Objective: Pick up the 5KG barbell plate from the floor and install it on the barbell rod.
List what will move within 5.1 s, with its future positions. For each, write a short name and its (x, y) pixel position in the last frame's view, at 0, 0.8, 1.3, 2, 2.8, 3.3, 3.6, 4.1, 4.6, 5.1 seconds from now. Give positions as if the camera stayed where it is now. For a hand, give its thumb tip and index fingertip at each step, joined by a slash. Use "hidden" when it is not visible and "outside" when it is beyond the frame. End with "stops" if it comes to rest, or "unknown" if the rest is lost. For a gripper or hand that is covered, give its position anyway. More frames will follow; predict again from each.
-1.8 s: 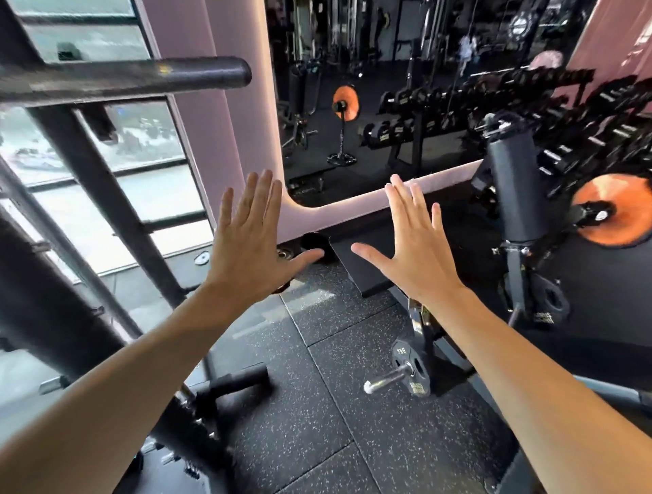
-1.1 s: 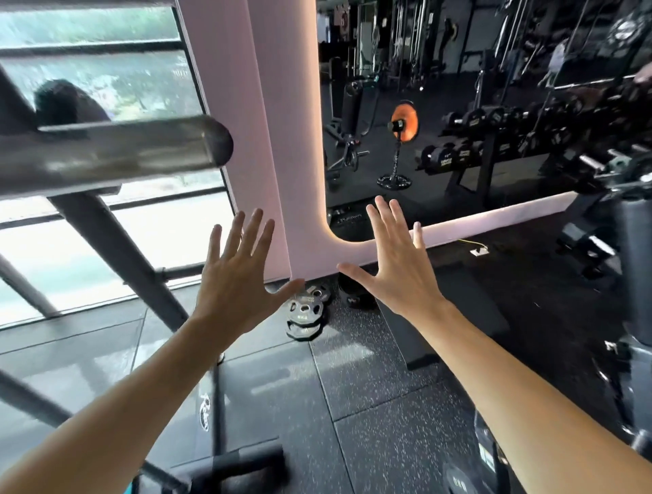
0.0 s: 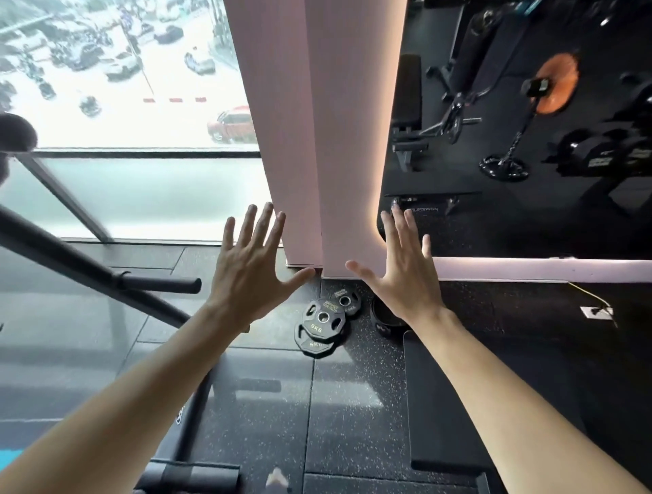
black 5KG barbell plate: (324, 318) (324, 318) (324, 318) (324, 319) (316, 306) (281, 199) (228, 88) outside hidden hidden
left hand: (314, 266)/(279, 211) (307, 227)/(291, 214) (310, 295)/(298, 286) (322, 315)/(307, 300) (314, 304)/(295, 296) (275, 196)/(245, 186) (219, 86)/(162, 48) unknown
right hand: (351, 259)/(389, 211) (328, 219)/(349, 208) (329, 284)/(344, 276) (325, 315)/(347, 308) (317, 301)/(332, 285) (280, 193)/(294, 164) (227, 81)/(246, 31) outside unknown

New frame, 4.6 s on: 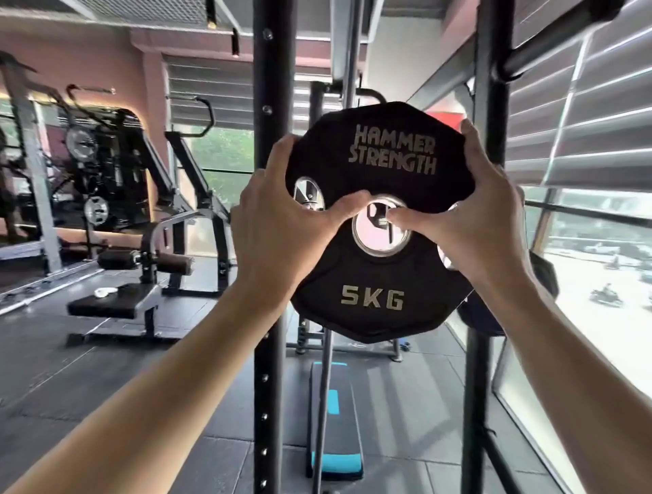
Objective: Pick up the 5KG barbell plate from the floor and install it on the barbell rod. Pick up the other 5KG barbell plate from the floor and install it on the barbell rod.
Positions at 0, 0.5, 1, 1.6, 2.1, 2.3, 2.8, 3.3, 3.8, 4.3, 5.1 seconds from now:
black 5KG barbell plate: (381, 224) (293, 281) (285, 276) (298, 248) (304, 236) (305, 234) (307, 233) (319, 237) (319, 237) hidden hidden
left hand: (371, 190)/(301, 138) (274, 248)/(229, 208) (268, 255)/(230, 208) (289, 272)/(295, 201) (298, 251)/(300, 196) (299, 247)/(301, 195) (294, 242)/(307, 194) (386, 214)/(381, 177) (635, 315)/(573, 250) outside outside
right hand: (390, 212)/(473, 120) (301, 270)/(361, 192) (316, 269)/(353, 199) (312, 283)/(340, 200) (319, 261)/(338, 194) (319, 256)/(337, 193) (327, 252)/(342, 193) (393, 212)/(405, 195) (627, 303)/outside outside outside

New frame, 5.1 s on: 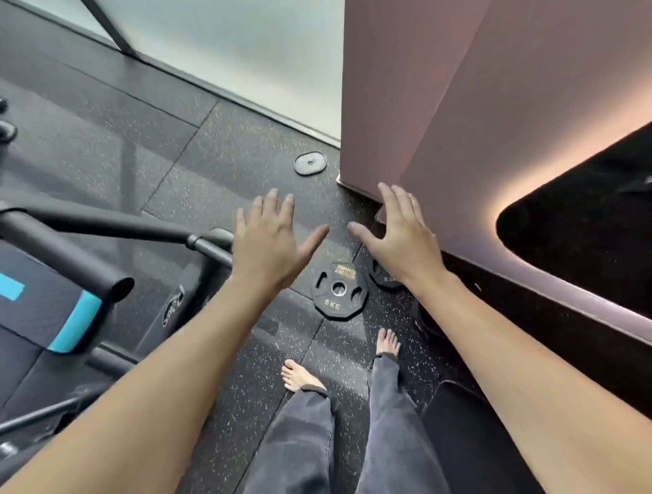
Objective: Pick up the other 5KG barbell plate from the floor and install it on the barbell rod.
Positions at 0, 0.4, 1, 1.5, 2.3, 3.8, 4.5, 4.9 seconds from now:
black 5KG barbell plate: (339, 289) (339, 289) (339, 286) (340, 287) (329, 258) hidden hidden hidden
left hand: (326, 227)/(287, 198) (335, 268)/(312, 257) (335, 283)/(322, 271) (335, 287)/(316, 266) (326, 259)/(298, 238) unknown
right hand: (353, 223)/(384, 185) (352, 261)/(372, 240) (342, 280)/(364, 266) (342, 285)/(367, 272) (332, 255)/(358, 229) unknown

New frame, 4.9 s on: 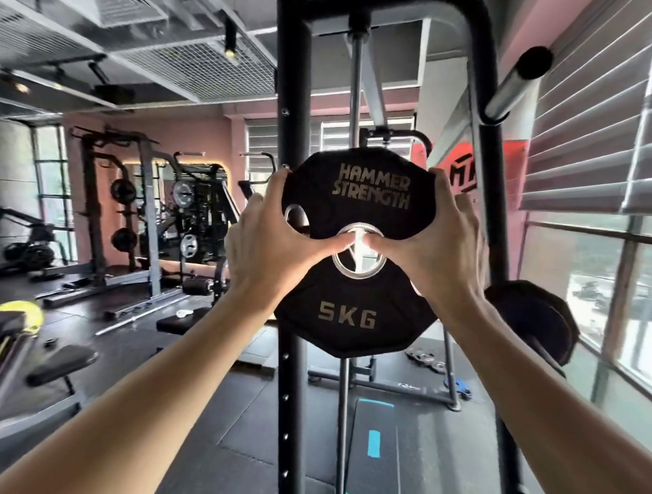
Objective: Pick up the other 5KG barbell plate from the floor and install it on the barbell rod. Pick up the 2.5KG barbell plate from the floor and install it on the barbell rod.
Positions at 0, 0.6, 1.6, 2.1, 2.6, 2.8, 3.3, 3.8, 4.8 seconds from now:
black 5KG barbell plate: (359, 251) (290, 285) (291, 306) (308, 289) (320, 279) (322, 277) (316, 274) (305, 270) (305, 270)
left hand: (357, 231)/(286, 167) (248, 261)/(214, 223) (248, 286)/(227, 251) (275, 284)/(267, 232) (290, 273)/(284, 231) (293, 271)/(285, 231) (296, 247)/(289, 218) (396, 263)/(395, 236) outside
right hand: (363, 234)/(423, 172) (266, 272)/(317, 219) (274, 294)/(310, 245) (301, 277)/(316, 233) (314, 269)/(329, 232) (315, 266)/(329, 229) (309, 244)/(333, 222) (409, 273)/(446, 251) outside

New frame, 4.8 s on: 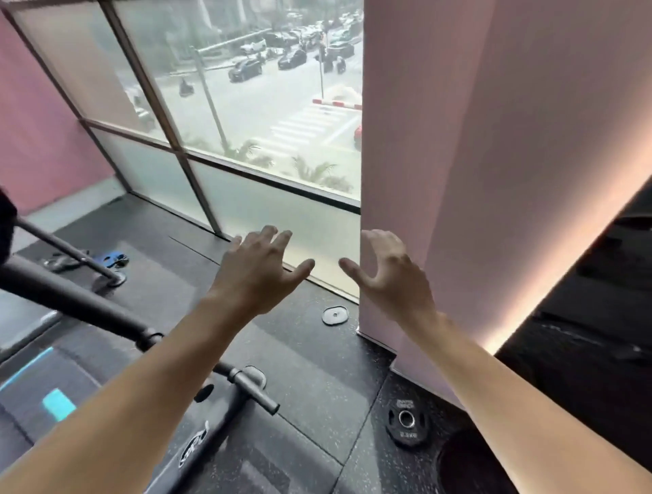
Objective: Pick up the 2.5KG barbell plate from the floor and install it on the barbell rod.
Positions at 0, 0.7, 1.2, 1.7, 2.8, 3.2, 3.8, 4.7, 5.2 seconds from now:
small black 2.5KG barbell plate: (406, 420) (406, 420) (406, 420) (405, 418) (331, 295) (277, 161) hidden hidden hidden
left hand: (313, 258)/(287, 230) (362, 364)/(350, 362) (386, 407)/(377, 402) (401, 418)/(385, 404) (328, 294)/(303, 278) (268, 158)/(217, 115) unknown
right hand: (344, 256)/(363, 228) (380, 362)/(394, 348) (399, 409)/(412, 393) (410, 419)/(422, 402) (334, 292)/(343, 265) (283, 156)/(294, 107) unknown

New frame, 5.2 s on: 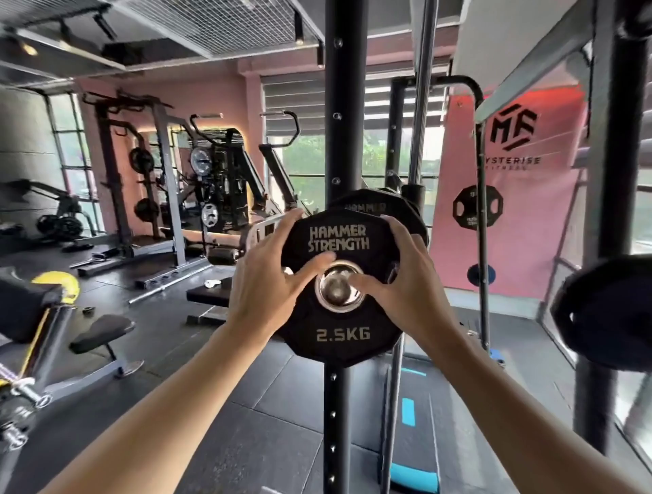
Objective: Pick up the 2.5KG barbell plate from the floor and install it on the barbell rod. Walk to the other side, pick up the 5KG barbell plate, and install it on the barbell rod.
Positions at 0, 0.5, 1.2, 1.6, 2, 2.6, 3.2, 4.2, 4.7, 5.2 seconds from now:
small black 2.5KG barbell plate: (340, 286) (348, 269) (362, 248) (361, 251) (356, 249) (351, 248) (351, 248) hidden hidden hidden
left hand: (331, 253)/(300, 207) (334, 252)/(321, 213) (361, 242)/(353, 199) (351, 244)/(352, 197) (327, 271)/(331, 207) (243, 230)/(234, 194) (202, 254)/(196, 224) (181, 253)/(170, 235) (208, 229)/(202, 214) (245, 209)/(241, 197)
right hand: (350, 277)/(379, 214) (383, 281)/(393, 217) (368, 266)/(386, 209) (367, 272)/(385, 208) (381, 251)/(380, 202) (220, 197)/(249, 172) (202, 246)/(231, 223) (213, 248)/(230, 236) (231, 225)/(246, 216) (260, 207)/(273, 203)

